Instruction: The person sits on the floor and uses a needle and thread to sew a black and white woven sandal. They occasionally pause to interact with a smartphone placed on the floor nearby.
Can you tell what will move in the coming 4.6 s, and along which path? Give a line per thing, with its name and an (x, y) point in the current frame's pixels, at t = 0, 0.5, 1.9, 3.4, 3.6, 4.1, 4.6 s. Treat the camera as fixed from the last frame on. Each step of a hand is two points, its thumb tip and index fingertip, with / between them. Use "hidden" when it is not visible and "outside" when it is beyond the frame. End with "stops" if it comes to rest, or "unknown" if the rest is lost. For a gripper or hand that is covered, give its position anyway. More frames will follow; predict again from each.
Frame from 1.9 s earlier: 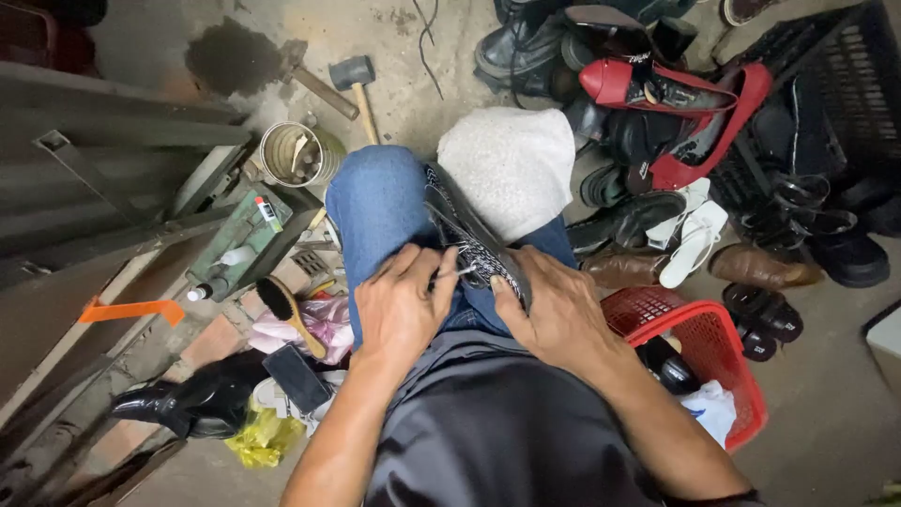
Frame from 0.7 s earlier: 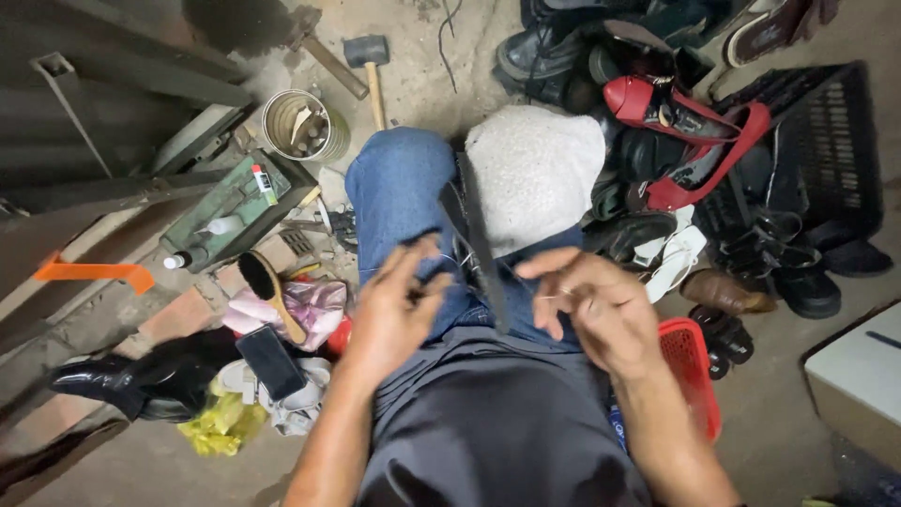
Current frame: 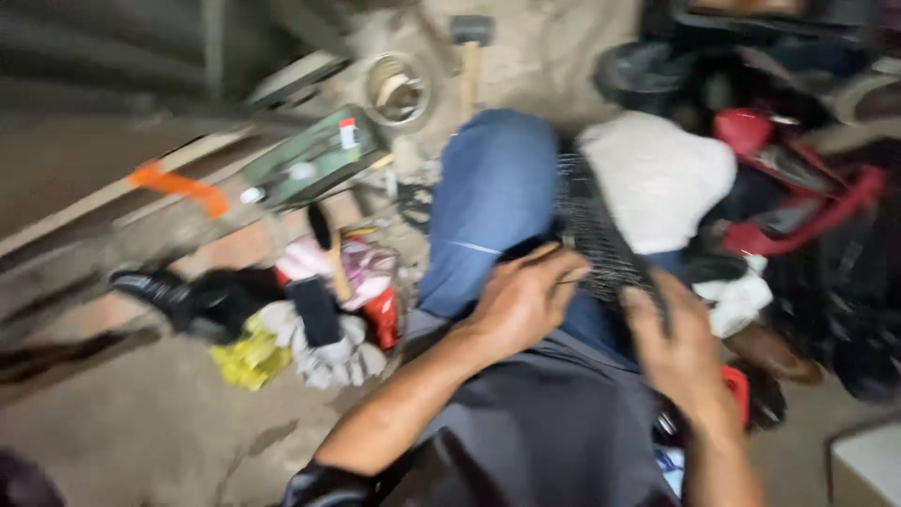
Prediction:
black and white woven sandal: (605, 232) (624, 242) (672, 233) (680, 235) stops
wooden-handled sewing awl: (574, 279) (594, 263) (692, 314) stops
black smartphone: (315, 310) (315, 310) (307, 298) (312, 283) (315, 285) stops
left hand: (581, 271)/(587, 272) (588, 291)/(606, 244) (329, 306)/(281, 308) (324, 294)/(265, 272) (322, 298)/(279, 259) (263, 283)/(268, 279) (292, 302)/(281, 284)
right hand: (618, 292)/(636, 270) (673, 296)/(662, 312) (733, 290)/(725, 275) (737, 293)/(722, 287) (735, 294)/(720, 293) (736, 296)/(719, 298) (740, 299)/(722, 306)

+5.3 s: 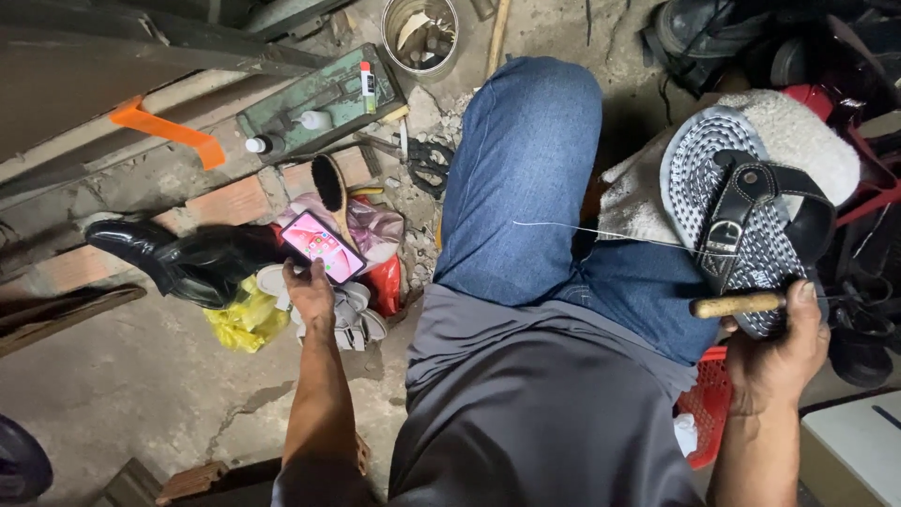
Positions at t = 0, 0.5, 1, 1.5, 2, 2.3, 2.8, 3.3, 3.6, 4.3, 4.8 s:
left hand: (316, 258)/(293, 257) (328, 251)/(288, 258) (310, 271)/(288, 259) (316, 262)/(290, 258) (313, 266)/(291, 260) (312, 271)/(291, 265) (307, 276)/(290, 267) (306, 273)/(295, 266) (392, 219)/(396, 211) (528, 128)/(491, 157) (441, 209)/(439, 234)
right hand: (804, 288)/(777, 288) (803, 288)/(775, 292) (804, 289)/(779, 290) (804, 291)/(777, 293) (805, 290)/(775, 291) (803, 289)/(780, 287) (806, 289)/(780, 290) (804, 289)/(778, 294) (810, 285)/(779, 284) (815, 279)/(791, 257) (818, 274)/(796, 241)

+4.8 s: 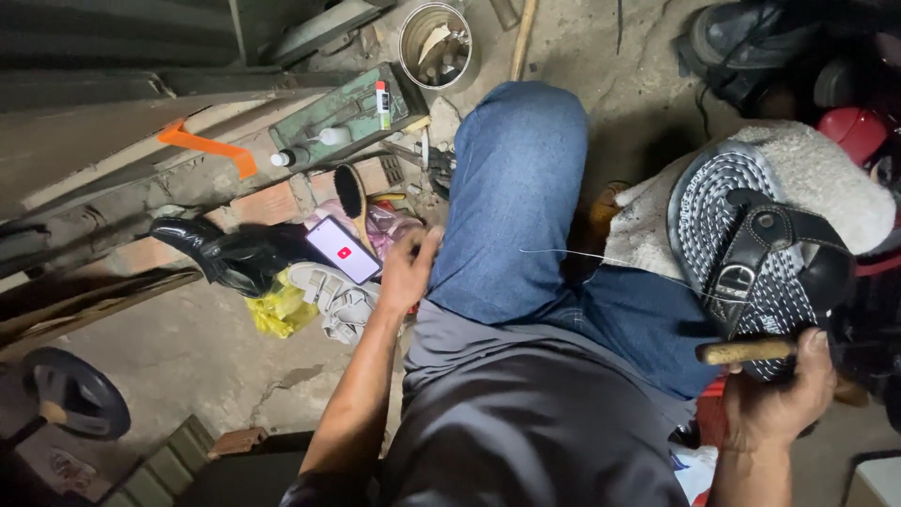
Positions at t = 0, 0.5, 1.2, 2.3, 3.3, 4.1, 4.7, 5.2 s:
left hand: (437, 231)/(436, 253) (349, 270)/(348, 266) (329, 264)/(328, 268) (341, 263)/(302, 231) (331, 247)/(312, 230) (320, 243)/(312, 230) (319, 243)/(311, 231) (340, 253)/(310, 230)
right hand: (816, 337)/(805, 295) (816, 343)/(792, 338) (802, 339)/(788, 355) (814, 350)/(784, 355) (812, 351)/(787, 365) (812, 356)/(781, 368) (809, 355)/(783, 366) (812, 357)/(778, 371)

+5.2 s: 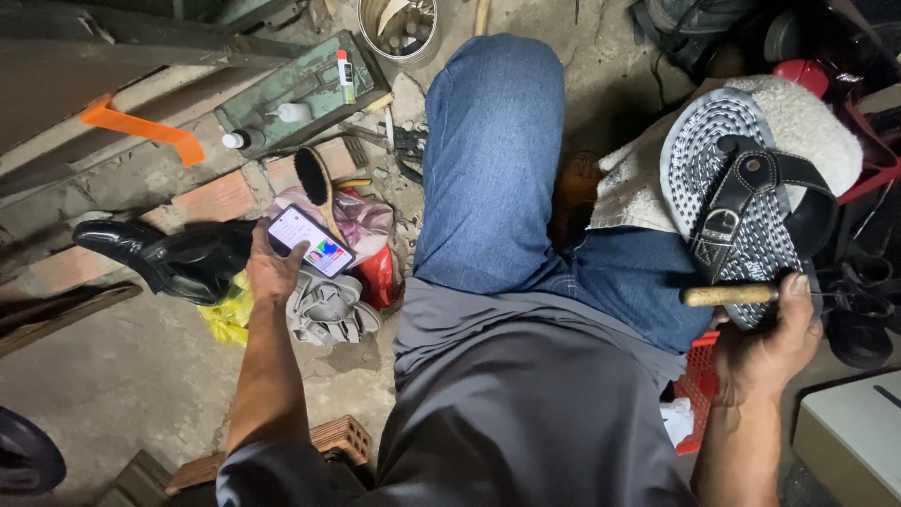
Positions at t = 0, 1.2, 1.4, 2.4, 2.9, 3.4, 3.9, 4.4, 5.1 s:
left hand: (305, 242)/(269, 219) (278, 236)/(267, 221) (280, 237)/(267, 221) (326, 261)/(256, 227) stops
right hand: (797, 284)/(764, 303) (796, 282)/(765, 303) (795, 281)/(764, 302) (797, 283)/(761, 302) (800, 283)/(772, 296) (798, 285)/(765, 301) (796, 282)/(772, 293) (797, 281)/(768, 303) (797, 282)/(779, 282)

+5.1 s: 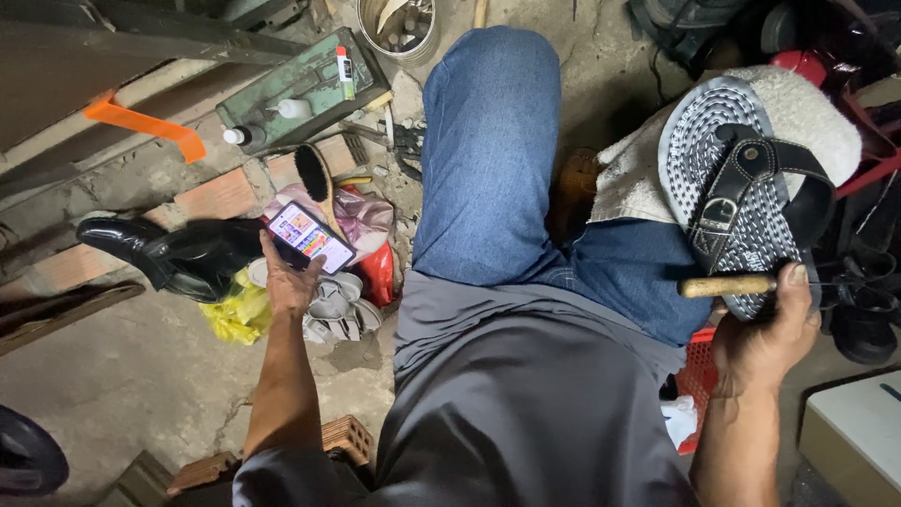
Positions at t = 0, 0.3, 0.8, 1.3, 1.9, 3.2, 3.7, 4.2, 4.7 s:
wooden-handled sewing awl: (736, 284) (737, 285) (737, 286) (737, 286) (740, 282) (732, 281) (728, 280) (718, 280) (715, 284)
black smartphone: (310, 238) (310, 239) (312, 239) (313, 237) (316, 231) (316, 231) (313, 235) (337, 240) (337, 240)
left hand: (322, 257)/(261, 231) (322, 255)/(264, 230) (307, 244)/(258, 227) (281, 240)/(234, 237) (478, 99)/(458, 64) (357, 176)/(332, 155) (316, 233)/(289, 225) (446, 181)/(449, 172) (572, 176)/(540, 96)
right hand: (796, 273)/(779, 275) (796, 273)/(773, 279) (795, 273)/(772, 280) (798, 272)/(769, 291) (799, 271)/(771, 284) (786, 266)/(782, 274) (783, 263)/(769, 291) (776, 265)/(761, 295) (771, 269)/(753, 282)

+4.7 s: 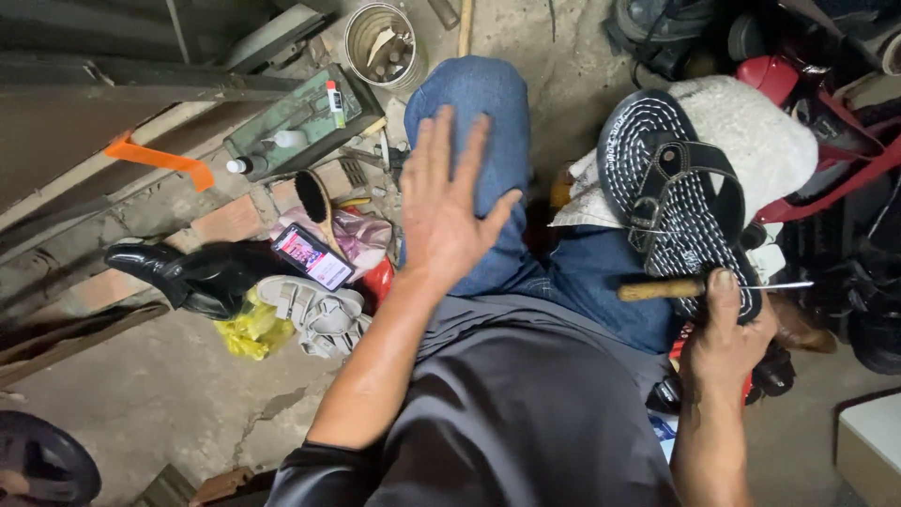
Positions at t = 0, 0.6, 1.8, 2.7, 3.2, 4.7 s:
left hand: (520, 190)/(480, 118) (350, 240)/(310, 227) (300, 259)/(265, 251) (271, 279)/(267, 270) (311, 254)/(262, 265) (398, 189)/(382, 163)
right hand: (727, 272)/(713, 285) (729, 267)/(722, 303) (735, 271)/(732, 278) (732, 270)/(724, 292) (734, 271)/(732, 306) (739, 270)/(733, 314)

